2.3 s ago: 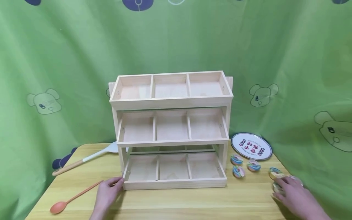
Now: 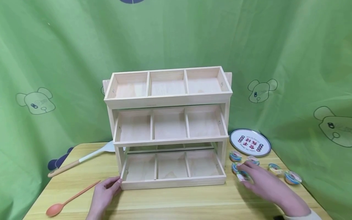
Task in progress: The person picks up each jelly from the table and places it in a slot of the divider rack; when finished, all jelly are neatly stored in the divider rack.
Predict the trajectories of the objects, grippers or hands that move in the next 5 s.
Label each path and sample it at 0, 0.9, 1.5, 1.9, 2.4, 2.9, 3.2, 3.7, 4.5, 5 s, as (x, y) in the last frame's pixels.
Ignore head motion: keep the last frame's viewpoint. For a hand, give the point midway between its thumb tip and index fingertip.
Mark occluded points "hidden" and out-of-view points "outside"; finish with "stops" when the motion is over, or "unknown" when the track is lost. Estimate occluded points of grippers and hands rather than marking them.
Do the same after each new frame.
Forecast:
jelly cup with colorful lid: (242, 176) (220, 170) (206, 167) (195, 166) (186, 167) (174, 166) (167, 166) (156, 165) (140, 164) (136, 164)
right hand: (245, 174) (224, 170) (211, 167) (200, 166) (191, 167) (178, 166) (173, 166) (161, 165) (146, 164) (143, 164)

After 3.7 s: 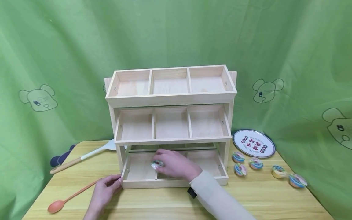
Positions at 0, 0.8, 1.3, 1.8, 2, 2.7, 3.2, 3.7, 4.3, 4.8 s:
jelly cup with colorful lid: (157, 164) (141, 163) (137, 163) (135, 161) (134, 162) (133, 163) (135, 164) stops
right hand: (162, 165) (147, 164) (144, 163) (142, 162) (141, 163) (140, 165) (144, 163) (153, 167) (163, 169) (174, 168)

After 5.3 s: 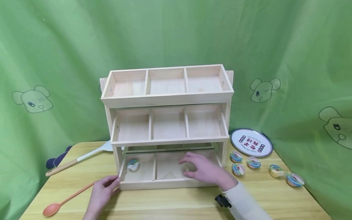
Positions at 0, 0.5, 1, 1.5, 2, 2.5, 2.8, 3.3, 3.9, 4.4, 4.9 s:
right hand: (189, 167) (198, 167) (209, 167) (225, 166) (237, 165) (241, 166) (243, 167) (242, 168) stops

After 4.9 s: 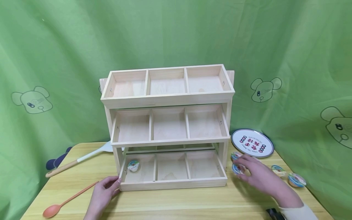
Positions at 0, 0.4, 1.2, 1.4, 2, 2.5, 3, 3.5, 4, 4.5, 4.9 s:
pink jelly cup with colorful lid: (238, 169) (231, 169) (212, 169) (208, 170) (196, 169) (188, 169) (180, 170) (171, 170) (162, 170) (154, 169) (147, 170)
right hand: (241, 168) (234, 168) (217, 169) (214, 170) (201, 169) (193, 169) (184, 170) (176, 170) (167, 170) (159, 170) (153, 171)

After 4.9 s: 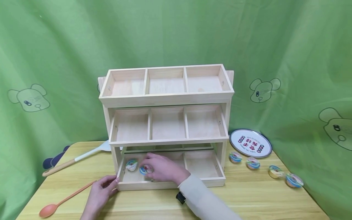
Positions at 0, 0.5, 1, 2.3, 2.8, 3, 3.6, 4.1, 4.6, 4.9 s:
pink jelly cup with colorful lid: (145, 170) (140, 172) (139, 175) stops
right hand: (151, 171) (146, 173) (147, 175) (161, 172) (171, 172) (177, 172) (191, 171) (199, 169) (207, 171) (212, 171)

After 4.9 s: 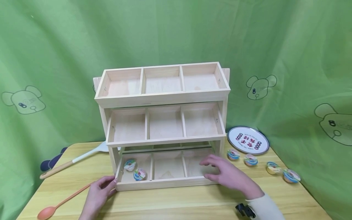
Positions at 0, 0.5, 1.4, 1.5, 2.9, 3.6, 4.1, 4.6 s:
yellow jelly cup with colorful lid: (273, 168) (273, 168) (273, 168) (273, 168) (272, 168) (271, 168) (266, 168) (259, 169)
right hand: (210, 169) (217, 169) (245, 167) (251, 167) (275, 165) (273, 164) (267, 166) (260, 167)

